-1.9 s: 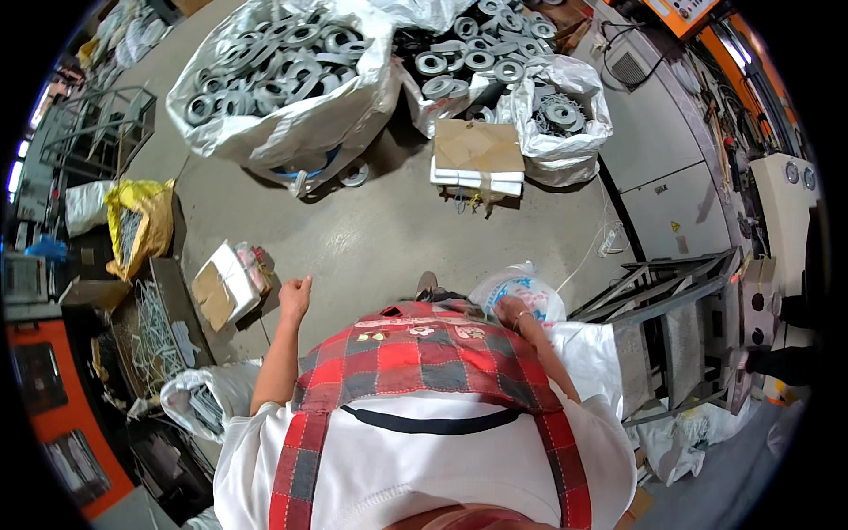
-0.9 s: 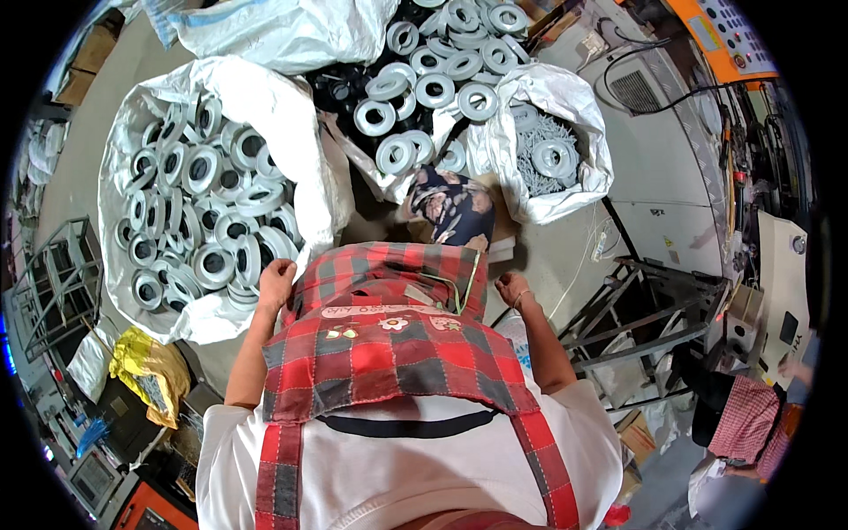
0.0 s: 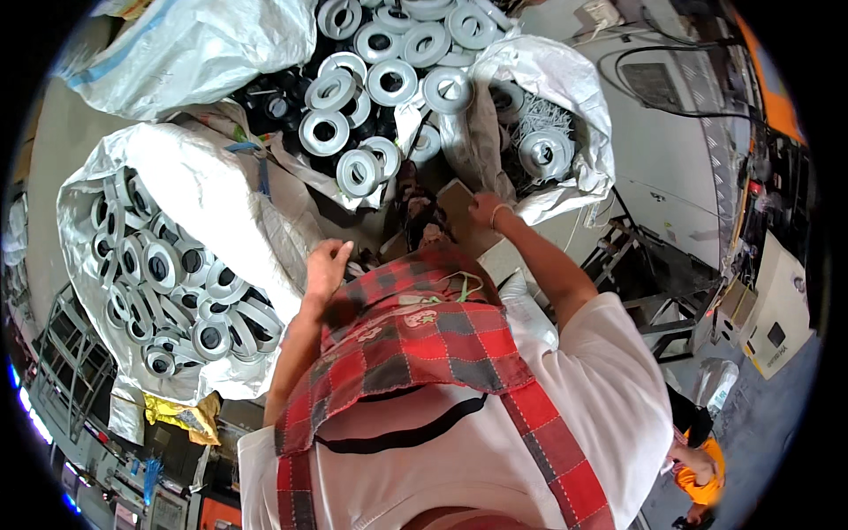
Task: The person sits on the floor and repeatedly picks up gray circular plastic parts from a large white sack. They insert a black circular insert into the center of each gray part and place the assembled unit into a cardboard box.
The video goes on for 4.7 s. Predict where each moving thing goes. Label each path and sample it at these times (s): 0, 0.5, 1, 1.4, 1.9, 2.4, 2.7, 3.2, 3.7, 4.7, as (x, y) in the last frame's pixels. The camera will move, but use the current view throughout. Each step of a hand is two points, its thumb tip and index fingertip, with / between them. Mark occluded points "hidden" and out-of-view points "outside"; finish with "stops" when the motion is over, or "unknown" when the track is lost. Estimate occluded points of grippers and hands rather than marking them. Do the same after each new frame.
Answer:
gray plastic ring: (322, 277) (322, 277) (322, 277) (322, 277) (322, 277) (322, 277) (325, 272) (349, 290) (334, 344) (252, 254)
left hand: (349, 247)/(341, 248) (374, 197)/(365, 172) (367, 184)/(356, 164) (381, 171)/(377, 154) (360, 208)/(345, 199) (348, 264)/(334, 269) (338, 258)/(330, 259) (358, 279)/(353, 284) (341, 330)/(336, 339) (284, 252)/(248, 264)
right hand: (468, 209)/(474, 206) (439, 154)/(440, 141) (437, 145)/(435, 139) (441, 126)/(437, 117) (394, 25)/outside (404, 121)/(385, 113) (450, 107)/(434, 93) (227, 152)/(199, 188) (244, 140)/(221, 147) (541, 238)/(549, 263)

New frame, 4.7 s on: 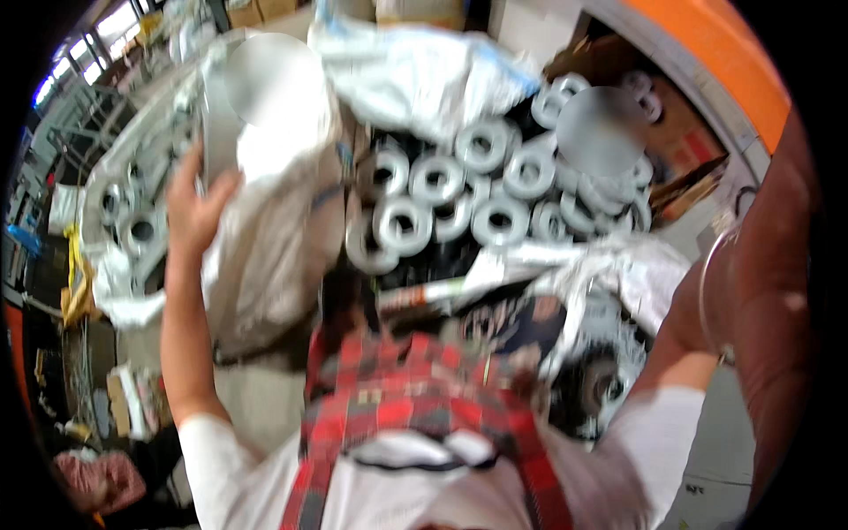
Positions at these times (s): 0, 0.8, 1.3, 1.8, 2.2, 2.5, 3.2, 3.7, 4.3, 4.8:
gray plastic ring: (220, 139) (333, 211) (367, 207) (353, 200) (359, 199) (355, 207) (384, 177) (355, 208) (370, 204) (244, 146)
black threaded insert: hidden hidden hidden hidden hidden hidden hidden (444, 355) (433, 320) (415, 266)
white woven sack with blue stripe: (417, 79) (417, 79) (417, 79) (417, 79) (396, 102) (374, 115) (362, 159) stops
left hand: (233, 170)/(207, 138) (337, 236)/(330, 225) (373, 222)/(369, 222) (360, 224)/(357, 227) (367, 222)/(365, 225) (364, 214)/(363, 218) (401, 201)/(387, 176) (373, 209)/(367, 206) (386, 230)/(371, 219) (284, 167)/(257, 147)
right hand: (674, 369)/(761, 338) (603, 175)/(607, 174) (532, 203)/(546, 206) (478, 115)/(485, 119) (423, 104)/(422, 101) (316, 162)/(326, 169) (435, 180)/(446, 171) (455, 356)/(455, 355) (428, 359)/(421, 357) (421, 274)/(415, 259)

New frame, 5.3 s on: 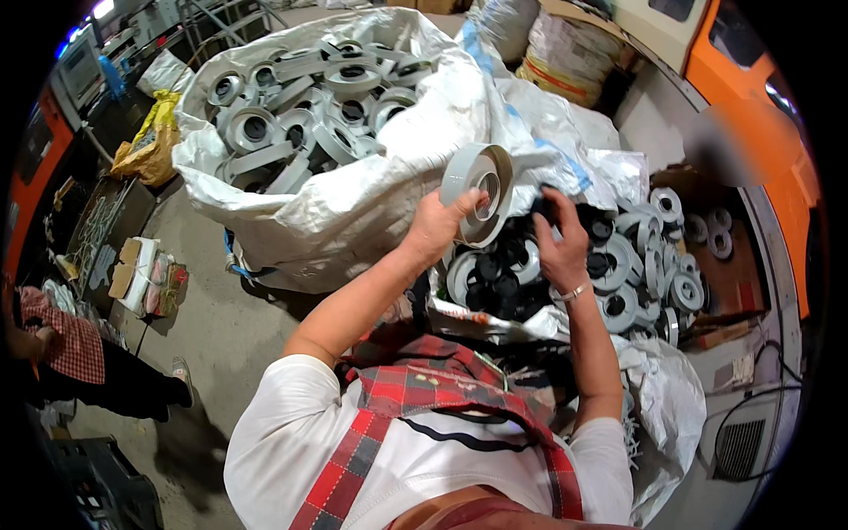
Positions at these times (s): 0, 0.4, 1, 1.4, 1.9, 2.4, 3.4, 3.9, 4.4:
gray plastic ring: (477, 193) (484, 207) (483, 242) (486, 246) (475, 262) (472, 250) (452, 212) (453, 226) (437, 223)
black threaded insert: (546, 209) (502, 208) (496, 250) (496, 256) (487, 267) (487, 258) (471, 208) (471, 232) (455, 224)
left hand: (481, 195)/(481, 187) (469, 211)/(478, 211) (479, 224)/(483, 233) (482, 224)/(484, 239) (481, 231)/(481, 249) (471, 244)/(469, 251) (452, 218)/(461, 212) (444, 220)/(458, 217) (429, 202)/(442, 204)
right hand: (537, 219)/(544, 193) (496, 232)/(519, 183) (502, 273)/(492, 235) (502, 268)/(490, 248) (495, 285)/(481, 267) (493, 278)/(490, 237) (475, 229)/(473, 186) (485, 251)/(459, 215) (468, 243)/(454, 199)

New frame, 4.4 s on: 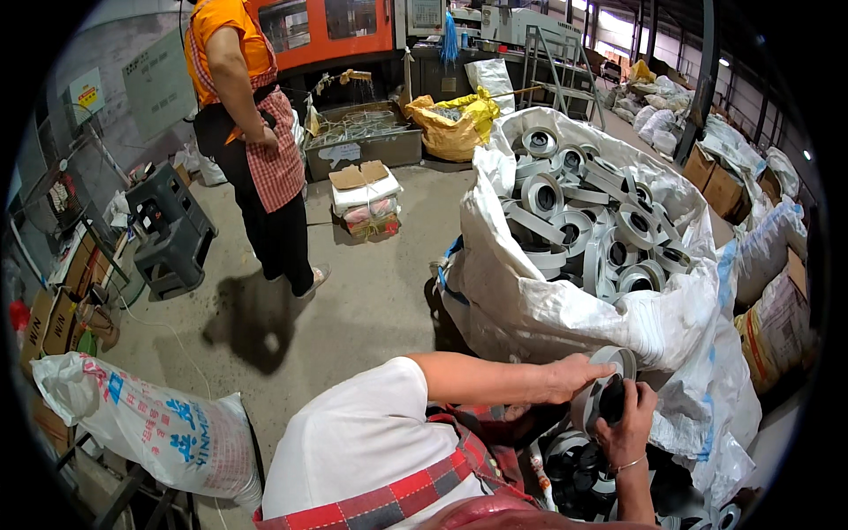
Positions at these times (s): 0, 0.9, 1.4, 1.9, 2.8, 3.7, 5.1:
gray plastic ring: (603, 388) (631, 400) (623, 429) (646, 455) (674, 353) (695, 493) (668, 477)
black threaded insert: (612, 400) (623, 423) (622, 447) (637, 472) (673, 349) (699, 489) (671, 473)
left hand: (614, 370)/(617, 379) (605, 434)/(617, 395) (594, 463)/(619, 421) (622, 410)/(679, 325) (640, 261)/(637, 275) unknown
right hand: (605, 421)/(629, 383) (627, 423)/(604, 435) (615, 454)/(632, 436) (649, 480)/(647, 462) (687, 379)/(678, 357) (694, 516)/(702, 490) (667, 500)/(673, 479)

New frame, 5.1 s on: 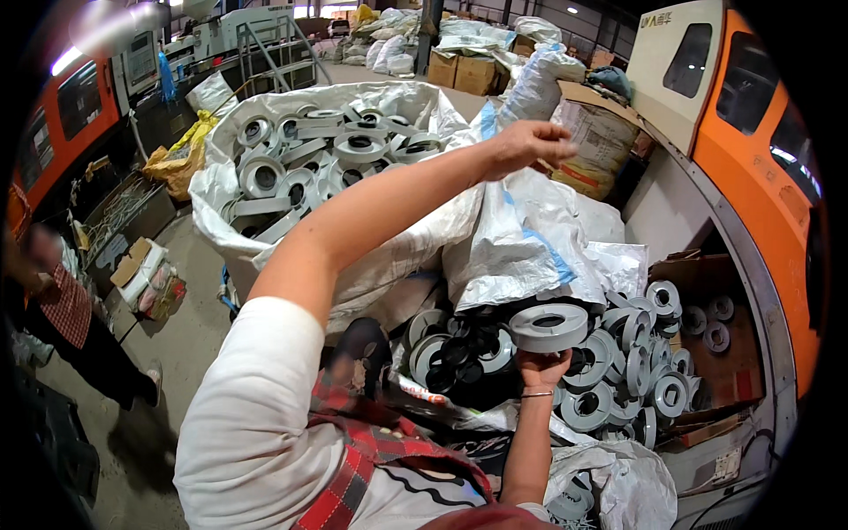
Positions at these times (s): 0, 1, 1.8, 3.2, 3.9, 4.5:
gray plastic ring: (549, 327) (542, 336) (529, 330) hidden hidden hidden
black threaded insert: (549, 322) (540, 330) (527, 324) hidden hidden hidden
left hand: (576, 149)/(569, 140) (501, 107)/(517, 74) (387, 21)/(454, 21) (523, 21)/(536, 36) (576, 96)/(579, 96) (575, 76)/(578, 78)

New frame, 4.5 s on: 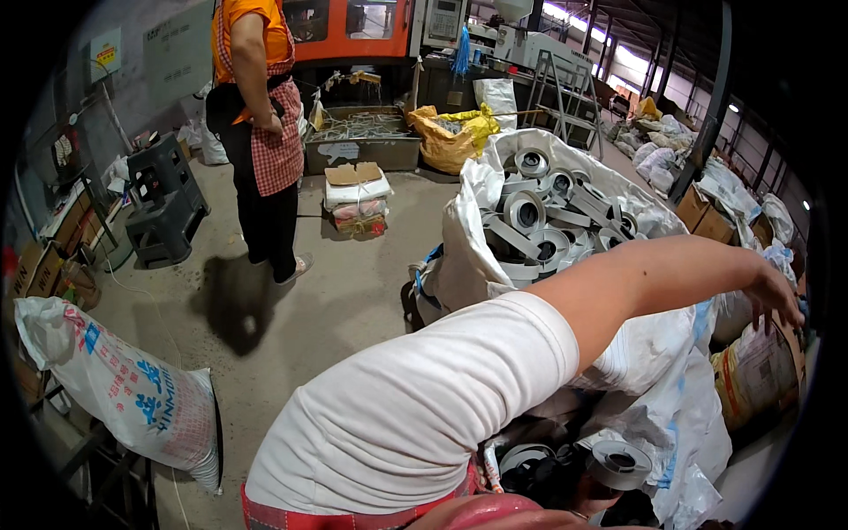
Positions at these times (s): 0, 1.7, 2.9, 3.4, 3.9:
gray plastic ring: hidden (572, 497) (579, 230) (553, 233) (553, 233)
black threaded insert: hidden hidden (580, 227) (553, 230) (553, 230)
gray plastic ring: hidden hidden (589, 512) (589, 519) (550, 483)
left hand: (792, 326)/(792, 324) (371, 99)/(351, 79) (573, 348)/(594, 315) (525, 437)/(541, 423) (539, 470)/(551, 474)

